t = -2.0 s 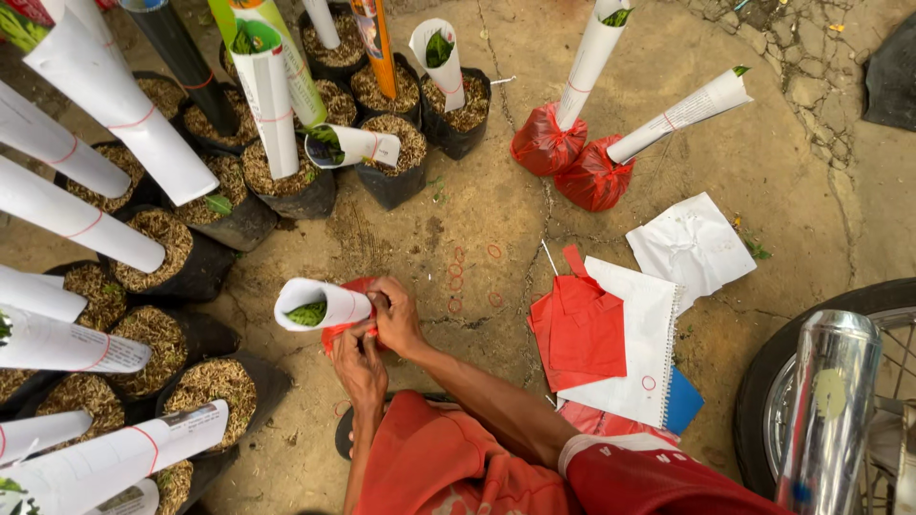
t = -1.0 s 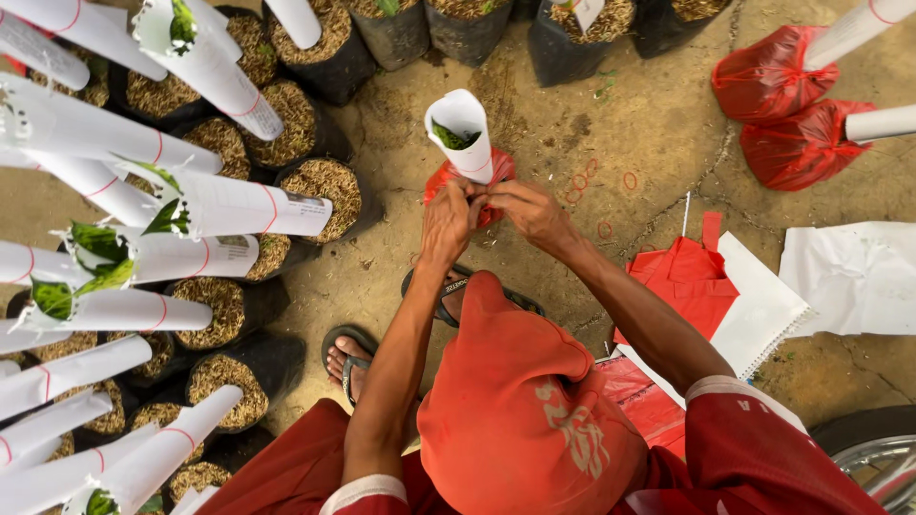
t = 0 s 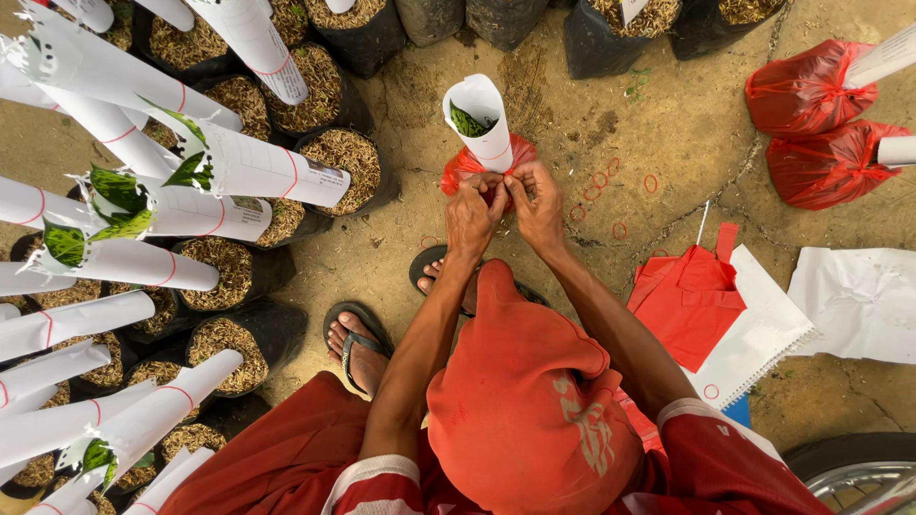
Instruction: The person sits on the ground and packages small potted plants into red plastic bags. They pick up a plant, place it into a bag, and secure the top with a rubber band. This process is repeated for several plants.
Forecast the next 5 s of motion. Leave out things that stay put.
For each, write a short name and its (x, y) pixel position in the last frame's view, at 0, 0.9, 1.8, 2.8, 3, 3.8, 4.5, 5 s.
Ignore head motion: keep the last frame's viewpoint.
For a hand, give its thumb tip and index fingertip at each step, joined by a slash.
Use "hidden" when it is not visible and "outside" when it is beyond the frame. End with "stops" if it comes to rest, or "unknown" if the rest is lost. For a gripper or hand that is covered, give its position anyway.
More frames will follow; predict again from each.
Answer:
paper-wrapped plant in tied red bag: (488, 147) (487, 146) (488, 142) (521, 136) (569, 132) (863, 127) stops
red plastic bag: hidden hidden hidden hidden hidden hidden (681, 239) (591, 220)
bright red plastic bag: (688, 302) (688, 302) (688, 302) (688, 302) (688, 302) (688, 302) (688, 248) (612, 219)
left hand: (501, 185)/(486, 183) (508, 188)/(496, 183) (505, 181)/(496, 185) (466, 177)/(455, 163) (477, 173)/(470, 156) (505, 187)/(511, 186) (602, 226)/(602, 186) (563, 208)/(553, 213)
right hand: (508, 178)/(511, 178) (511, 173)/(507, 181) (513, 176)/(511, 162) (487, 223)/(532, 126) (497, 202)/(540, 130) (725, 217)/(767, 212) (738, 226)/(723, 230) (625, 243)/(632, 214)

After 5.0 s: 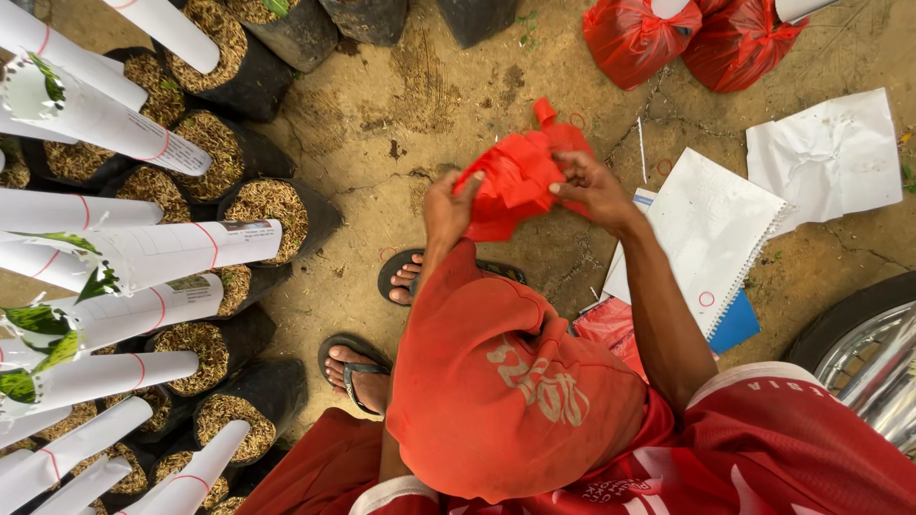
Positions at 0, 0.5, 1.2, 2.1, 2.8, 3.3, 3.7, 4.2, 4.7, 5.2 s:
red plastic bag: (512, 180) (471, 186) (451, 183) (441, 215) (452, 211) (448, 207) (461, 193) (464, 181) (442, 173) (451, 156)
bright red plastic bag: (532, 172) (475, 196) (548, 169) (654, 148) stops
left hand: (479, 179)/(475, 187) (466, 174)/(455, 184) (442, 175)/(446, 182) (405, 183)/(404, 203) (437, 176)/(440, 187) (422, 166)/(406, 156) (456, 172)/(451, 179) (446, 168)/(448, 171) (409, 153)/(408, 151) (387, 186)/(373, 171)
right hand: (552, 191)/(552, 159) (535, 187)/(537, 178) (566, 175)/(561, 171) (459, 187)/(454, 196) (463, 184)/(461, 198) (450, 186)/(455, 192) (450, 158)/(467, 171) (454, 159)/(469, 168) (479, 174)/(473, 154) (519, 145)/(517, 140)

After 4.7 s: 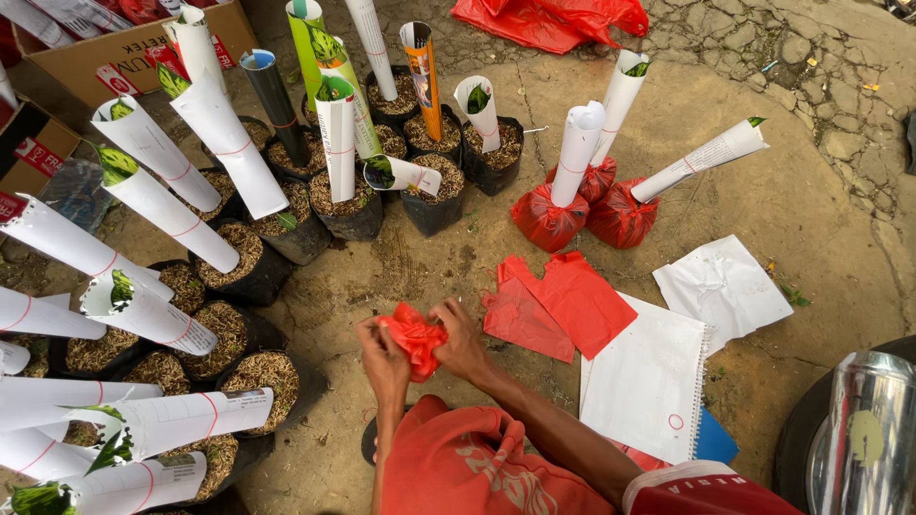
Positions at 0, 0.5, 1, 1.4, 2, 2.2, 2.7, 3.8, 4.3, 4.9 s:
paper-wrapped plant in black polybag pot: (428, 187) (428, 187) (428, 187) (428, 187) (428, 187) (425, 199) (411, 271) (421, 333) (393, 327) (389, 343)
red plastic bag: (414, 339) (421, 325) (422, 341) (413, 340) (396, 325) (396, 325) (388, 346) (375, 357) (366, 344) (393, 383)
left hand: (386, 326)/(385, 324) (366, 356)/(354, 345) (373, 343)/(365, 337) (377, 353)/(359, 335) (380, 366)/(387, 358) (379, 361)/(366, 341) (388, 361)/(357, 337) (415, 396)/(357, 344) (405, 366)/(352, 342) (360, 366)/(356, 370)
right hand: (444, 337)/(438, 321) (474, 311)/(471, 307) (461, 305)/(451, 317) (448, 328)/(444, 318) (452, 211)/(457, 219) (450, 208)/(455, 210) (453, 286)/(439, 295) (464, 338)/(446, 330) (430, 351)/(424, 349) (425, 313)/(423, 318)

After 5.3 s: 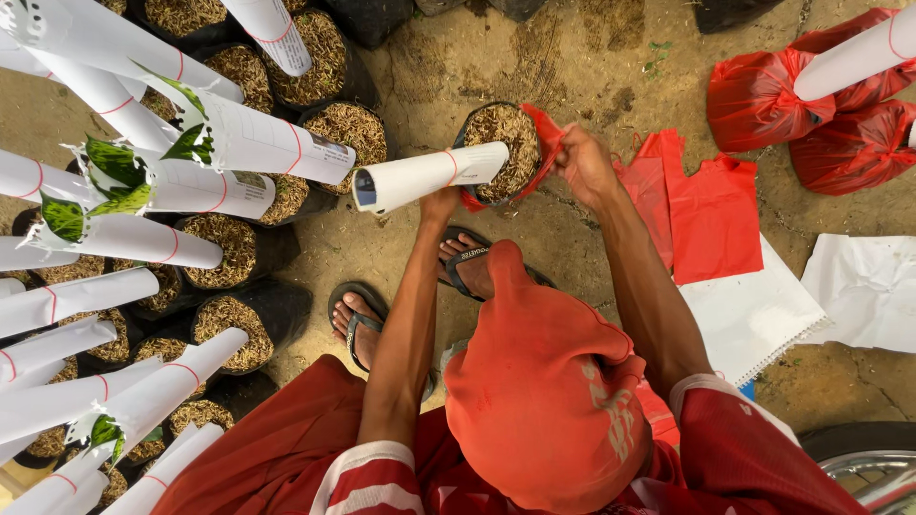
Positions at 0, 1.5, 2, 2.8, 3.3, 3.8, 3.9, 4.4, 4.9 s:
paper-wrapped plant in black polybag pot: (491, 157) (498, 141) (500, 128) (495, 151) (491, 167) (498, 169) (495, 169) (504, 164) (508, 158)
red plastic bag: (535, 160) (509, 180) (506, 167) (504, 184) (497, 200) (501, 200) (501, 200) (502, 198) (510, 198)
left hand: (458, 162)/(456, 156) (463, 171)/(461, 168) (458, 118)/(462, 126) (506, 126)/(492, 125) (502, 142)/(481, 123) (440, 180)/(430, 162) (455, 187)/(442, 174) (478, 165)/(477, 154) (485, 152)/(481, 139)
right hand: (560, 141)/(556, 144) (544, 100)/(546, 108) (540, 101)/(547, 110) (535, 110)/(561, 121) (502, 142)/(524, 150) (548, 168)/(558, 170) (544, 170)/(553, 173) (535, 165)/(546, 165) (547, 137)/(548, 144)

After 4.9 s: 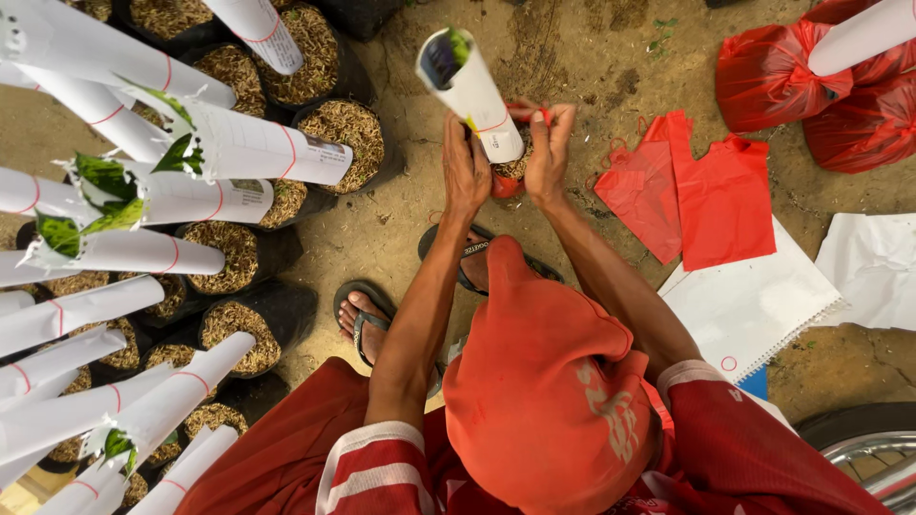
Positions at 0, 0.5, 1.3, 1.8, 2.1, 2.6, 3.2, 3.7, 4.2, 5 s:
paper-wrapped plant in black polybag pot: (499, 139) (503, 129) (488, 142) (494, 149) (490, 130) (503, 141) (515, 146) (516, 157) (512, 152) (507, 140)
red plastic bag: (505, 180) (458, 136) (493, 175) (506, 164) (514, 166) (505, 174) (521, 175) (498, 176) (497, 170) (498, 158)
left hand: (475, 133)/(471, 118) (499, 122)/(485, 104) (443, 146)/(431, 139) (508, 197)/(512, 182) (502, 149)/(500, 136) (516, 164)/(493, 149) (527, 174)/(490, 126) (509, 208)/(492, 141) (499, 204)/(485, 155) (498, 155)/(478, 122)
right hand: (541, 112)/(542, 120) (535, 100)/(537, 107) (535, 154)/(551, 155) (525, 175)/(528, 172) (524, 151)/(521, 149) (530, 176)/(532, 169) (524, 216)/(508, 205) (533, 203)/(519, 198) (537, 214)/(522, 210) (523, 211)/(519, 201)

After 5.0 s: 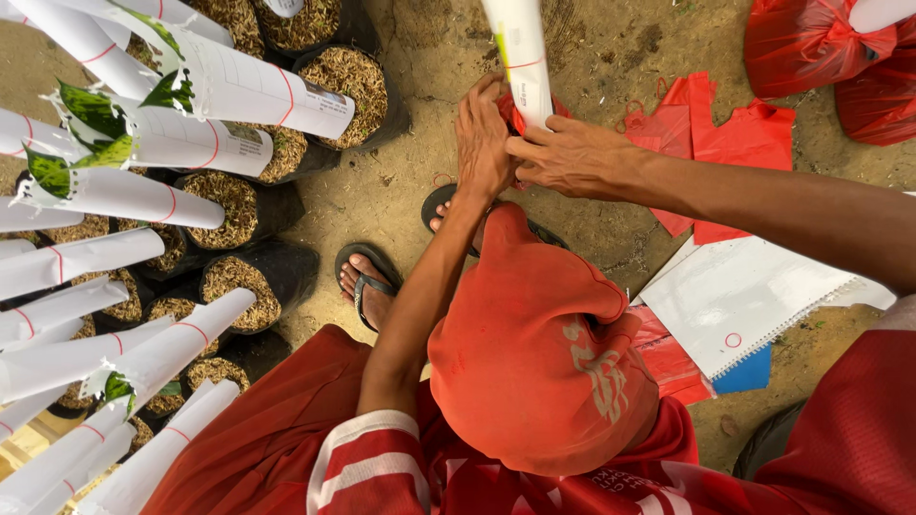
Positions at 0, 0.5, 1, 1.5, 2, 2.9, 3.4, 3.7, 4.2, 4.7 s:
paper-wrapped plant in black polybag pot: (530, 103) (520, 81) (508, 92) (514, 84) (511, 82) (508, 94) (513, 106) (516, 110) (525, 119) (524, 112)
red plastic bag: (518, 122) (503, 95) (500, 108) (538, 114) (537, 115) (517, 136) (511, 126) (513, 131) (514, 139) (513, 130)
left hand: (518, 121)/(501, 82) (525, 105)/(491, 54) (507, 139)/(505, 121) (538, 114)/(492, 73) (542, 107)/(463, 59) (470, 125)/(459, 114) (526, 153)/(529, 136) (512, 140)/(528, 118) (503, 144)/(509, 116) (521, 150)/(513, 126)
right hand: (541, 178)/(537, 167) (557, 149)/(546, 140) (528, 148)/(526, 144) (578, 96)/(586, 93) (556, 82)/(566, 76) (557, 129)/(559, 134) (540, 134)/(542, 133) (548, 140)/(555, 129) (544, 168)/(535, 162) (537, 134)/(543, 135)

